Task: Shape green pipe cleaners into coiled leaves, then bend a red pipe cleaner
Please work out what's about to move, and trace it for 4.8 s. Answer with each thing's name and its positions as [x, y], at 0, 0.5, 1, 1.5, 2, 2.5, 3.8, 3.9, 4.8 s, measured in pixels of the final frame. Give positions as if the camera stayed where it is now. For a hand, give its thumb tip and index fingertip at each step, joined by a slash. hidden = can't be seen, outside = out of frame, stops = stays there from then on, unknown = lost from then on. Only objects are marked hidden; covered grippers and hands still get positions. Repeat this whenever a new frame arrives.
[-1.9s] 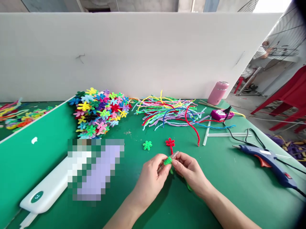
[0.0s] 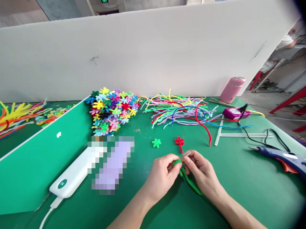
green pipe cleaner: [178, 163] [176, 161] [175, 159] [174, 156] [180, 156] [182, 159] [178, 155] [177, 152] [182, 161]
clear plastic pen barrel: [178, 162] [174, 158] [173, 156] [168, 152] [174, 154] [176, 159] [177, 156] [174, 152] [180, 161]
left hand: [181, 164]/[183, 167] [178, 158]/[179, 163] [176, 157]/[178, 157] [173, 153]/[173, 154] [177, 155]/[177, 160] [181, 161]/[180, 167] [180, 158]/[181, 154] [176, 154]/[178, 150] [185, 163]/[186, 160]
right hand: [185, 157]/[184, 160] [181, 164]/[179, 168] [182, 164]/[182, 173] [183, 164]/[183, 168] [194, 156]/[191, 162] [194, 160]/[191, 167] [189, 159]/[188, 169] [191, 157]/[185, 162] [185, 163]/[187, 172]

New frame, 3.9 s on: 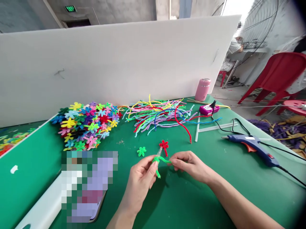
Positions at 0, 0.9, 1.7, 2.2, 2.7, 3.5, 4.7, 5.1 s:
green pipe cleaner: [159, 159] [164, 166] [157, 162] [156, 160] [159, 163] [169, 174] [164, 166] [165, 165]
clear plastic pen barrel: [156, 160] [163, 167] [153, 160] [151, 159] [157, 163] hidden [164, 166] [164, 168]
left hand: [158, 161]/[160, 156] [167, 168]/[170, 164] [157, 162]/[158, 158] [155, 160]/[155, 156] [161, 165]/[162, 161] [167, 178]/[171, 184] [166, 168]/[169, 159] [165, 169]/[170, 159]
right hand: [172, 160]/[168, 167] [167, 168]/[172, 176] [167, 164]/[165, 164] [166, 171]/[161, 164] [171, 163]/[168, 168] [171, 161]/[174, 171] [170, 165]/[162, 164] [167, 162]/[169, 169]

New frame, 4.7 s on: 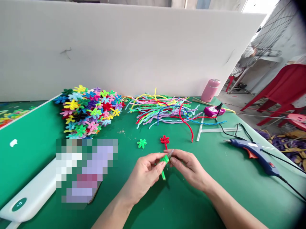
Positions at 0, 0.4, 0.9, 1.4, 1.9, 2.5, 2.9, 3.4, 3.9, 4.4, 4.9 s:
clear plastic pen barrel: [164, 160] [164, 161] [160, 163] [161, 163] [162, 160] [164, 161] [164, 160] [164, 161] [165, 161] [164, 159] [170, 153]
left hand: [167, 161]/[170, 153] [165, 162]/[171, 154] [164, 163]/[163, 158] [165, 163]/[164, 165] [167, 162]/[165, 168] [165, 164]/[167, 160] [165, 163]/[166, 163] [164, 164]/[166, 164] [166, 164]/[169, 158] [166, 163]/[170, 152] [163, 165]/[171, 152]
right hand: [171, 159]/[163, 157] [168, 156]/[169, 163] [169, 155]/[170, 164] [169, 154]/[171, 163] [168, 159]/[164, 159] [171, 151]/[170, 160] [171, 151]/[171, 159] [171, 152]/[172, 161] [173, 150]/[173, 161] [171, 155]/[169, 164] [170, 157]/[172, 167]

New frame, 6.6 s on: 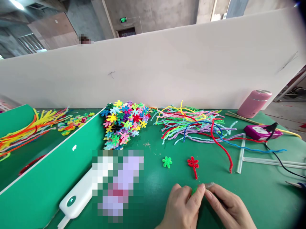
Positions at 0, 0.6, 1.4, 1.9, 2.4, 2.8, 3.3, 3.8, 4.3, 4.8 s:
green pipe cleaner: hidden hidden [202, 179] [210, 184] [211, 187] [209, 185] [208, 184] [211, 189] [210, 191] [210, 198]
clear plastic pen barrel: [207, 186] [208, 186] [201, 181] [206, 189] [207, 190] [205, 189] [205, 187] [209, 190] [207, 194] [210, 199]
left hand: [197, 201]/[204, 187] [197, 202]/[205, 187] [208, 188]/[207, 170] [213, 190]/[210, 173] [213, 194]/[211, 174] [213, 193]/[208, 173] [211, 192]/[208, 173] [215, 197]/[216, 180] [211, 198]/[210, 177] [210, 203]/[213, 181]
right hand: [205, 195]/[205, 204] [205, 197]/[201, 198] [206, 188]/[195, 174] [215, 192]/[204, 183] [214, 199]/[204, 190] [217, 192]/[205, 189] [213, 195]/[204, 186] [221, 188]/[212, 185] [218, 193]/[217, 194] [213, 200]/[212, 202]

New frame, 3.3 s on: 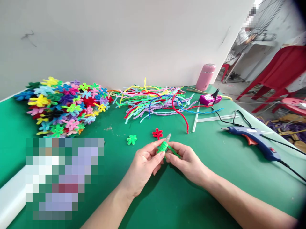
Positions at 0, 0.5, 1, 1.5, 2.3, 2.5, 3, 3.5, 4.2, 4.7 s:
green pipe cleaner: [163, 147] [165, 150] [165, 153] [165, 158] [159, 151] [158, 151] [157, 151] [159, 152] [158, 151] [161, 148]
clear plastic pen barrel: [161, 151] [163, 151] [163, 155] [165, 158] [157, 153] [156, 153] [155, 153] [155, 159] [156, 154] [159, 151]
left hand: [165, 152]/[165, 139] [168, 154]/[171, 141] [166, 157]/[166, 142] [165, 162]/[168, 143] [162, 151]/[165, 144] [161, 151]/[164, 146] [161, 151]/[165, 147] [160, 151]/[163, 148] [161, 151]/[166, 149] [163, 151]/[166, 147]
right hand: [165, 154]/[159, 150] [172, 145]/[167, 147] [169, 150]/[171, 153] [166, 158]/[166, 160] [162, 157]/[156, 153] [161, 158]/[158, 161] [163, 159]/[163, 167] [162, 153]/[166, 169] [162, 154]/[165, 167] [164, 153]/[168, 165]

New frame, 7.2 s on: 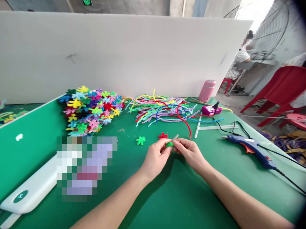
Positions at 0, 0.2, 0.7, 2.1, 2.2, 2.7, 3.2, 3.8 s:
clear plastic pen barrel: [168, 146] [165, 143] [163, 147] [164, 151] [164, 151] [164, 150] [164, 151] [166, 147]
left hand: [172, 148]/[176, 141] [171, 144]/[172, 139] [167, 146]/[169, 142] [168, 147]/[170, 145] [168, 147]/[170, 146] [169, 145]/[170, 146] [164, 140]/[172, 143] [170, 147]/[171, 143]
right hand: [174, 141]/[172, 149] [169, 142]/[166, 147] [168, 148]/[168, 154] [168, 148]/[171, 160] [168, 148]/[171, 160] [169, 149]/[173, 160] [171, 147]/[171, 156] [172, 146]/[171, 152]

